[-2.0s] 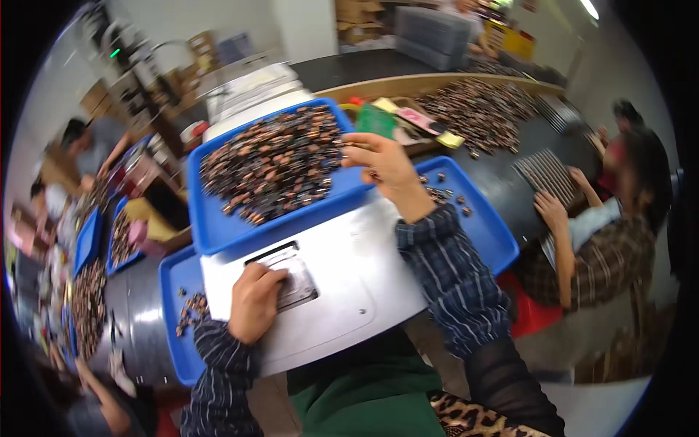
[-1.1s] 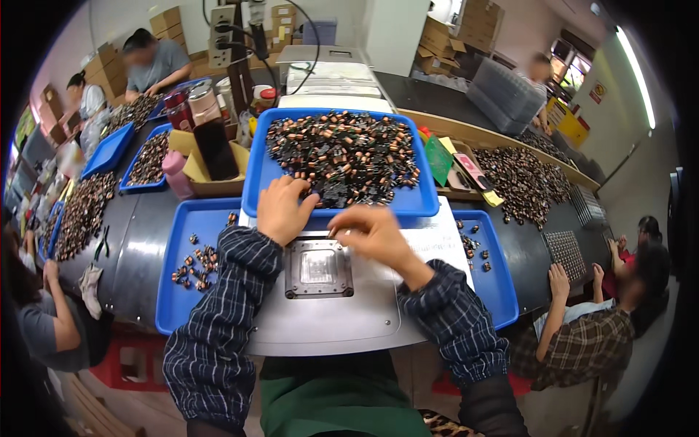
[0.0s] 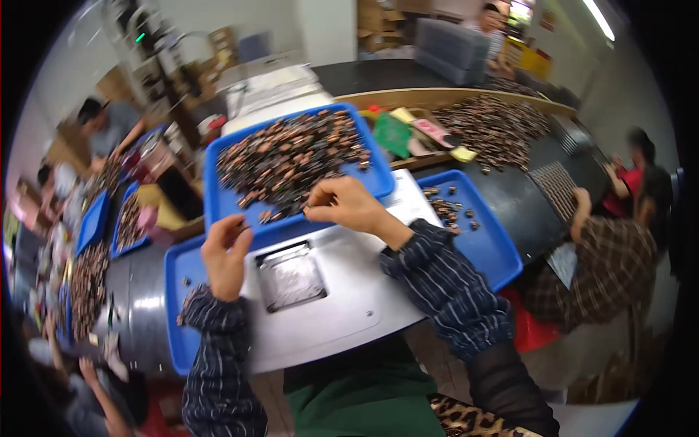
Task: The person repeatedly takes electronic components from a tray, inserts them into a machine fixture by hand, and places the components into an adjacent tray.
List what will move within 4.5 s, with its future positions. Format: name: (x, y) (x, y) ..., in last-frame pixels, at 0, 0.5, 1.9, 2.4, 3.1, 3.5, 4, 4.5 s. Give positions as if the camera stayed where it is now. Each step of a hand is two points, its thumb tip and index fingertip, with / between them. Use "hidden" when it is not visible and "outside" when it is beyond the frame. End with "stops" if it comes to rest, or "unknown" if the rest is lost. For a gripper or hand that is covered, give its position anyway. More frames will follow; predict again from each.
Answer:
small copper coil component: (307, 209) (292, 278) hidden hidden hidden hidden hidden hidden
small copper coil component: hidden (257, 249) (209, 256) hidden hidden hidden hidden hidden
small copper coil component: hidden hidden hidden (268, 212) (290, 279) (296, 275) hidden hidden
small copper coil component: hidden hidden hidden hidden (293, 249) (294, 253) (291, 271) (290, 279)
left hand: (247, 232)/(240, 217) (261, 256)/(257, 240) (211, 260)/(207, 249) (263, 216)/(261, 213) (289, 279)/(289, 274) (294, 276)/(294, 272) (213, 291)/(212, 282) (268, 215)/(261, 209)
right hand: (310, 214)/(313, 208) (296, 282)/(294, 275) (362, 182)/(366, 170) (358, 178)/(358, 168) (297, 249)/(292, 242) (299, 253)/(295, 246) (295, 271)/(288, 265) (293, 278)/(287, 272)

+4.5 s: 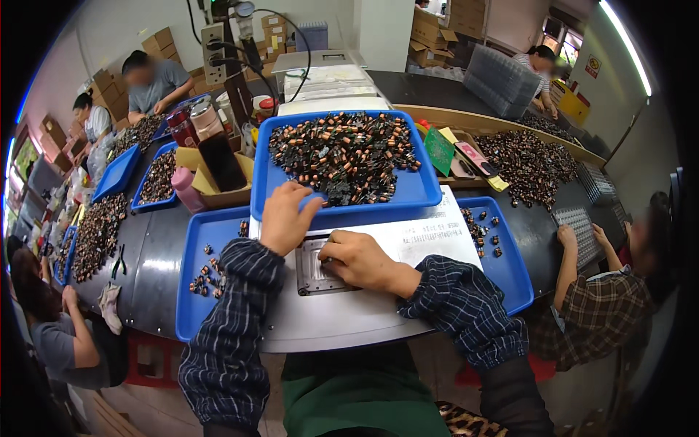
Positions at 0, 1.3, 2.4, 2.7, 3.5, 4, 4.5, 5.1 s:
small copper coil component: hidden (294, 223) (332, 264) (331, 264) hidden hidden hidden hidden
small copper coil component: hidden hidden hidden hidden (291, 185) (304, 237) (333, 264) hidden
small copper coil component: hidden hidden hidden hidden (380, 187) (347, 224) (339, 235) (325, 265)
left hand: (316, 200)/(309, 193) (292, 229)/(293, 213) (324, 267)/(329, 258) (323, 267)/(329, 258) (294, 190)/(291, 172) (302, 245)/(305, 230) (326, 265)/(332, 258) (246, 226)/(246, 217)
right hand: (328, 265)/(324, 258) (335, 264)/(339, 257) (389, 182)/(386, 172) (393, 186)/(393, 179) (383, 182)/(378, 176) (346, 227)/(342, 221) (343, 238)/(337, 228) (331, 268)/(325, 260)

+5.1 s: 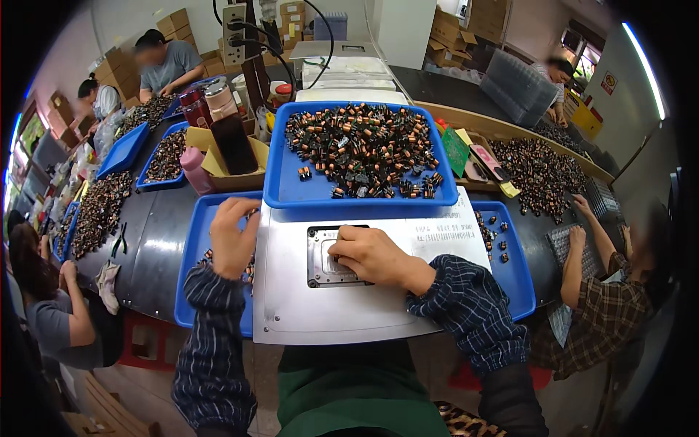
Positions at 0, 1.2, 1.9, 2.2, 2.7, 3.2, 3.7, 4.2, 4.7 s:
small copper coil component: (305, 173) (343, 255) hidden hidden hidden hidden hidden hidden hidden
small copper coil component: hidden hidden (425, 163) (408, 185) (380, 194) (340, 252) (336, 258) hidden hidden
small copper coil component: hidden hidden hidden hidden (309, 194) (319, 236) (321, 236) (344, 257) (265, 237)
left hand: (254, 212)/(255, 203) (339, 257)/(344, 250) (259, 225)/(259, 213) (343, 209)/(343, 188) (307, 200)/(305, 193) (314, 241)/(318, 226) (316, 242)/(320, 227) (332, 260)/(345, 249) (260, 248)/(265, 233)
right hand: (340, 261)/(335, 253) (434, 165)/(433, 168) (434, 162)/(428, 162) (417, 167)/(407, 167) (387, 192)/(380, 184) (346, 256)/(336, 245) (345, 257)/(336, 249) (435, 175)/(440, 175) (425, 193)/(434, 186)

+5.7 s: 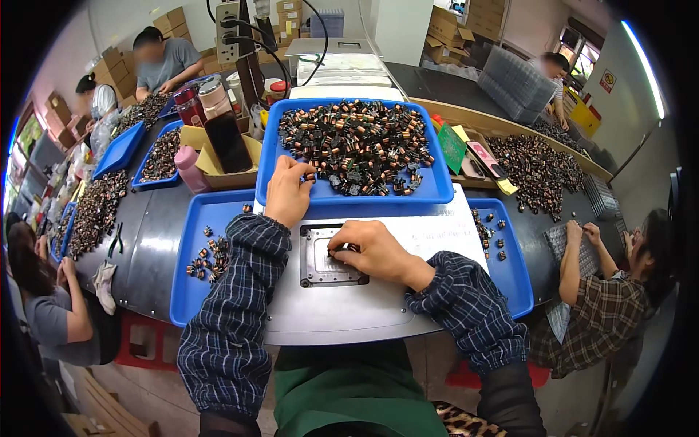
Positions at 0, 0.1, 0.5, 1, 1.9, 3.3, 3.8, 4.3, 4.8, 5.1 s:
small copper coil component: (309, 177) (304, 172) (302, 207) (315, 233) (328, 253) hidden hidden hidden hidden hidden
small copper coil component: hidden hidden hidden hidden hidden (327, 257) (343, 222) hidden hidden hidden
small copper coil component: hidden hidden hidden hidden hidden (300, 159) (285, 183) (332, 251) (334, 255) (229, 245)
small copper coil component: hidden hidden hidden hidden hidden hidden hidden (409, 173) (358, 209) (340, 247)
left hand: (305, 180)/(309, 164) (303, 176)/(304, 161) (299, 208)/(298, 197) (311, 235)/(312, 225) (321, 254)/(324, 246) (299, 161)/(300, 157) (286, 185)/(282, 171) (327, 253)/(329, 245) (330, 255)/(333, 249) (244, 236)/(244, 224)
right hand: (338, 255)/(332, 246) (332, 257)/(329, 250) (329, 255)/(327, 251) (329, 255)/(330, 253) (432, 174)/(431, 162) (329, 258)/(325, 252) (347, 217)/(344, 215) (410, 176)/(409, 166) (366, 203)/(354, 198) (340, 251)/(332, 239)

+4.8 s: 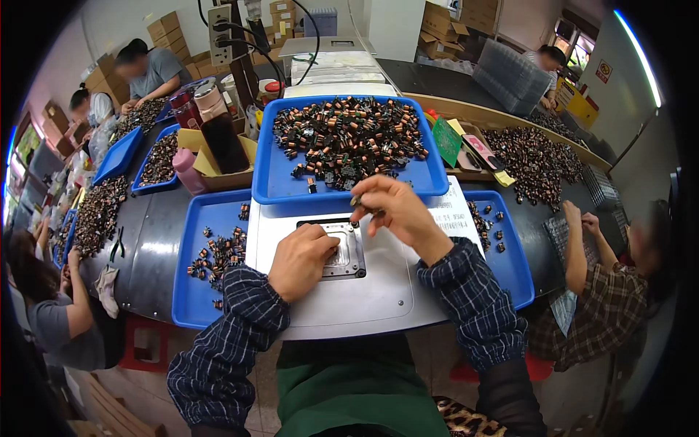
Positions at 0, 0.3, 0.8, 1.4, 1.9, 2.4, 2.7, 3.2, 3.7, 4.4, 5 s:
small copper coil component: (334, 249) (230, 241) hidden hidden hidden hidden hidden hidden hidden hidden hidden
small copper coil component: (357, 203) (340, 241) (332, 249) (390, 196) hidden hidden hidden hidden hidden hidden hidden
small copper coil component: (312, 185) (312, 185) (313, 182) (303, 211) (335, 247) (339, 246) hidden hidden hidden hidden hidden
small copper coil component: hidden hidden hidden hidden hidden (425, 152) (397, 155) (347, 220) (334, 248) (416, 180) hidden
small copper coil component: hidden hidden hidden hidden hidden hidden hidden hidden hidden (299, 221) (338, 248)
left hand: (330, 250)/(333, 244) (245, 232)/(244, 221) (325, 183)/(315, 179) (303, 215)/(307, 200) (324, 252)/(335, 242) (318, 251)/(329, 242) (240, 250)/(245, 231) (295, 184)/(291, 156) (306, 173)/(301, 157) (303, 228)/(307, 211) (331, 249)/(336, 243)
right hand: (365, 196)/(353, 192) (340, 245)/(332, 233) (336, 255)/(331, 246) (376, 177)/(370, 173) (402, 182)/(406, 178) (433, 143)/(423, 143) (404, 156)/(399, 154) (342, 228)/(339, 220) (336, 250)/(331, 243) (399, 161)/(395, 158) (390, 177)/(398, 172)

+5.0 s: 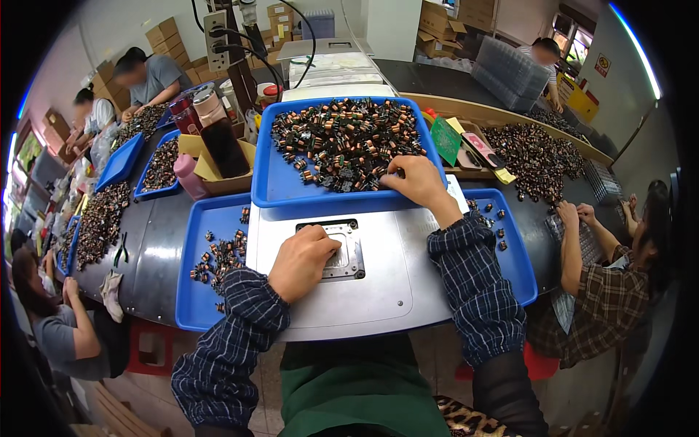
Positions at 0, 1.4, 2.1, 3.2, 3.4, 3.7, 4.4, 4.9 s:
small copper coil component: (388, 175) (331, 243) hidden hidden hidden hidden hidden hidden
small copper coil component: hidden (305, 211) (326, 253) hidden hidden hidden hidden hidden
small copper coil component: hidden hidden hidden hidden hidden (293, 161) (333, 248) (227, 242)
small copper coil component: hidden hidden hidden hidden hidden (401, 169) (344, 227) (327, 250)
left hand: (328, 251)/(333, 246) (303, 213)/(304, 203) (324, 249)/(325, 241) (295, 179)/(298, 166) (306, 171)/(304, 161) (291, 165)/(292, 155) (328, 255)/(335, 246) (236, 237)/(236, 229)
right hand: (386, 178)/(394, 172) (334, 245)/(332, 238) (403, 180)/(401, 173) (399, 188)/(415, 182) (406, 179)/(417, 178) (406, 161)/(396, 155) (343, 225)/(344, 218) (327, 253)/(327, 245)

